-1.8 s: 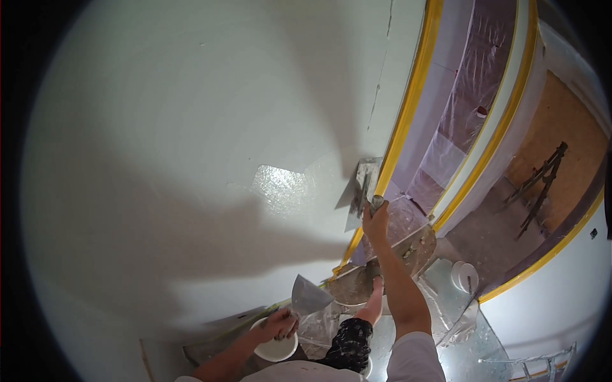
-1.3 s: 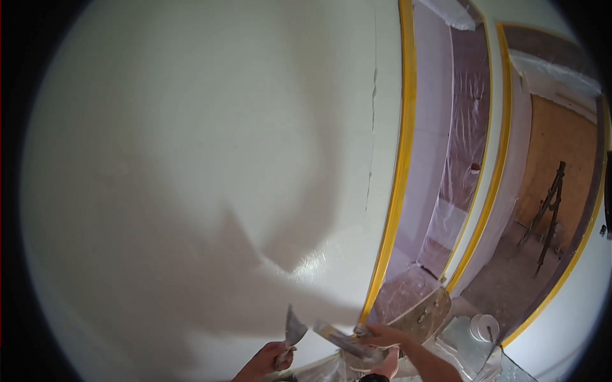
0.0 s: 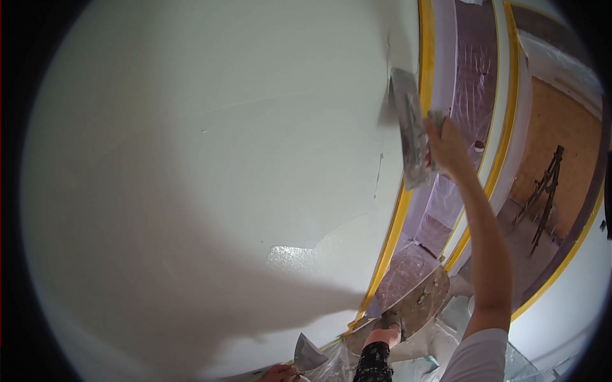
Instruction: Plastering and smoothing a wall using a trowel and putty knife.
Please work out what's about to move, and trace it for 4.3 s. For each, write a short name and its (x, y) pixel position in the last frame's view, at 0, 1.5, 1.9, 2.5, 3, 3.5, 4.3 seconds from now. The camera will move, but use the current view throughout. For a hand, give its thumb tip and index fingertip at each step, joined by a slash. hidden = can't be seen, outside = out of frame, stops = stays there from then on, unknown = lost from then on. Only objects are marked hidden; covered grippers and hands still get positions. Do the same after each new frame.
rectangular steel plastering trowel: (411, 129) (356, 356) (342, 350) (305, 249) (361, 234) (279, 329) (373, 145)
wide-bladed putty knife: (307, 356) (296, 344) (279, 356) outside outside (233, 371) outside
left hand: (296, 369)/(301, 376) (281, 364)/(281, 362) (262, 368)/(260, 362) outside outside outside outside
right hand: (426, 119)/(437, 131) (356, 356)/(348, 353) (340, 345)/(330, 337) (322, 261)/(336, 261) (358, 241)/(366, 247) (283, 336)/(287, 335) (397, 155)/(389, 152)

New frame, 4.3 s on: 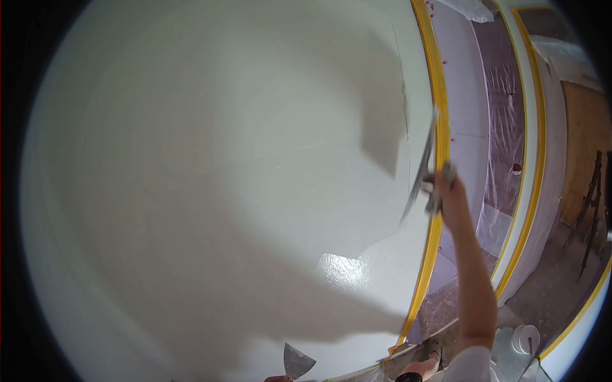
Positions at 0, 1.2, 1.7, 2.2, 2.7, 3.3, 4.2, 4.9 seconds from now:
rectangular steel plastering trowel: (422, 172) (272, 30) (361, 90) (438, 227) (465, 188) (487, 177) (507, 103) (460, 94)
wide-bladed putty knife: (295, 364) (301, 362) (434, 338) (525, 319) (491, 267) (484, 218) (493, 258) (468, 293)
left hand: (289, 378)/outside (307, 378)/outside (445, 348)/(447, 347) (537, 317)/(535, 316) (505, 274)/(504, 276) (489, 225)/(490, 229) (498, 267)/(502, 275) (475, 305)/(476, 303)
right hand: (435, 176)/(432, 175) (269, 14)/(289, 15) (359, 83)/(358, 75) (444, 243)/(439, 235) (471, 192)/(465, 189) (492, 179)/(490, 178) (510, 102)/(510, 104) (463, 90)/(460, 87)

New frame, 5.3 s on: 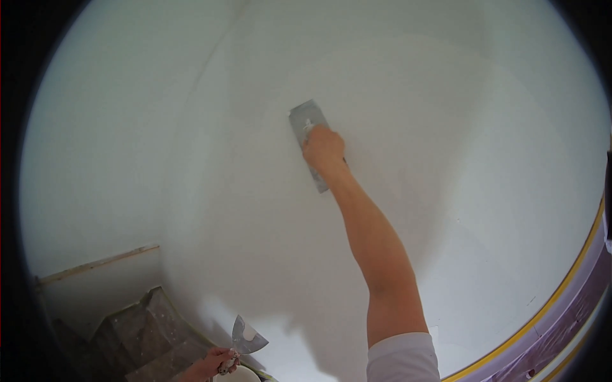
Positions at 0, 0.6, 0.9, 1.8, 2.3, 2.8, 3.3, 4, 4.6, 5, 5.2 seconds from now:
rectangular steel plastering trowel: (316, 143) (237, 238) (347, 360) (510, 346) (528, 312) (480, 220) (367, 239) (424, 377) (512, 339) (554, 308) (552, 282)
wide-bladed putty knife: (245, 340) (193, 335) (252, 345) (333, 367) (316, 371) (317, 367) (309, 357) (399, 353) (412, 347) (382, 357) (362, 356)
left hand: (232, 352)/(239, 357) (181, 348)/(188, 354) (231, 349)/(233, 357) (313, 370)/(320, 364) (298, 376)/(301, 368) (299, 375)/(300, 367) (294, 376)/(291, 373) (381, 366)/(376, 376) (399, 359)/(398, 367) (366, 365)/(367, 372) (344, 363)/(345, 372)
right hand: (309, 143)/(317, 141) (251, 247)/(259, 244) (334, 356)/(341, 346) (509, 354)/(510, 347) (534, 316)/(531, 322) (482, 219)/(492, 226) (357, 244)/(366, 239) (428, 371)/(432, 368) (514, 341)/(515, 341) (554, 311)/(553, 314) (556, 288)/(555, 290)

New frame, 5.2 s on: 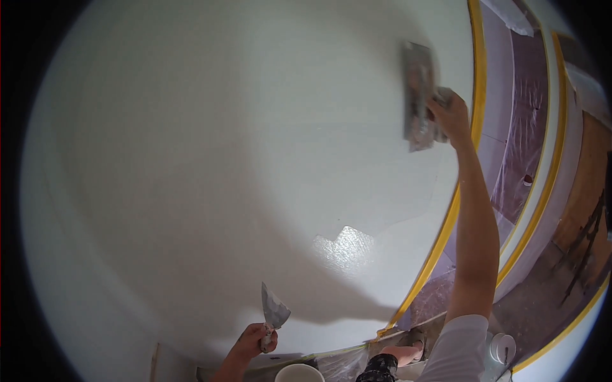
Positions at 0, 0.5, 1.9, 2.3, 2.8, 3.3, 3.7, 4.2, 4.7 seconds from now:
rectangular steel plastering trowel: (420, 96) (221, 126) (326, 307) (352, 314) (437, 165) (454, 123) (436, 197) (405, 269) (349, 325)
wide-bladed putty knife: (273, 310) (282, 310) (270, 315) (287, 324) (308, 306) (304, 314) (296, 323) (302, 319) (305, 327)
left hand: (262, 327)/(272, 332) (273, 327)/(283, 333) (270, 330)/(277, 333) (283, 342)/(288, 347) (302, 321)/(303, 330) (298, 326)/(299, 334) (289, 335)/(294, 339) (295, 331)/(300, 335) (299, 340)/(306, 344)
right hand: (430, 99)/(434, 101) (224, 124)/(236, 117) (336, 309)/(339, 305) (355, 317)/(359, 312) (449, 166)/(445, 174) (461, 112)/(463, 127) (443, 196)/(443, 204) (417, 266)/(413, 274) (349, 311)/(356, 321)

